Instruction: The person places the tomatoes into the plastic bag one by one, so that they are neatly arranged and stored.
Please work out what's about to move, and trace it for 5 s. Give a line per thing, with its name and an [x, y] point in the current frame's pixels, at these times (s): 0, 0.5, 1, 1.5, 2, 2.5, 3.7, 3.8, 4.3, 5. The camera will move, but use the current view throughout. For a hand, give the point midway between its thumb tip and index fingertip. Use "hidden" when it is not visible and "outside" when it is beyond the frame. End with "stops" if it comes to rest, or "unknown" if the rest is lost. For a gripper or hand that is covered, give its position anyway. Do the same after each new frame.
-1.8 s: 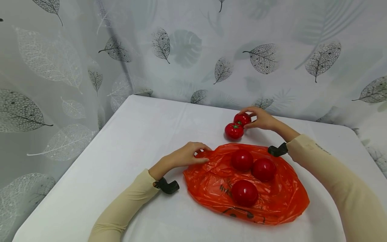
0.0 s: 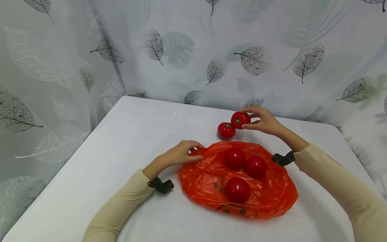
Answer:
red tomato with green stem: [241, 120] [237, 125] [234, 132] [231, 139] [227, 148] [222, 157] [216, 169] [216, 170] [216, 171] [208, 189]
right hand: [243, 120] [242, 125] [238, 132] [235, 139] [232, 147] [226, 156] [219, 170] [219, 170] [222, 169] [225, 157]

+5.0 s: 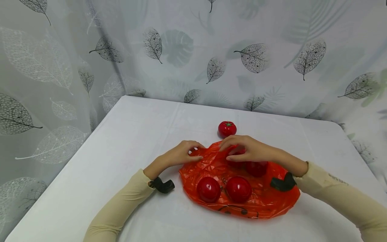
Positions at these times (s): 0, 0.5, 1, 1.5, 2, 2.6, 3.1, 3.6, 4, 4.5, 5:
right hand: [226, 156] [230, 142] [234, 130] [234, 126] [231, 125] [232, 128] [232, 128] [232, 129] [233, 128] [234, 127] [232, 130]

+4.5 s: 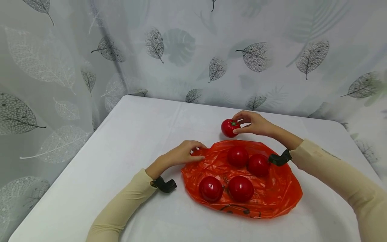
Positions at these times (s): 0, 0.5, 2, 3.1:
red tomato with green stem: [230, 128] [229, 131] [219, 160] [216, 167]
right hand: [236, 126] [234, 130] [222, 160] [223, 164]

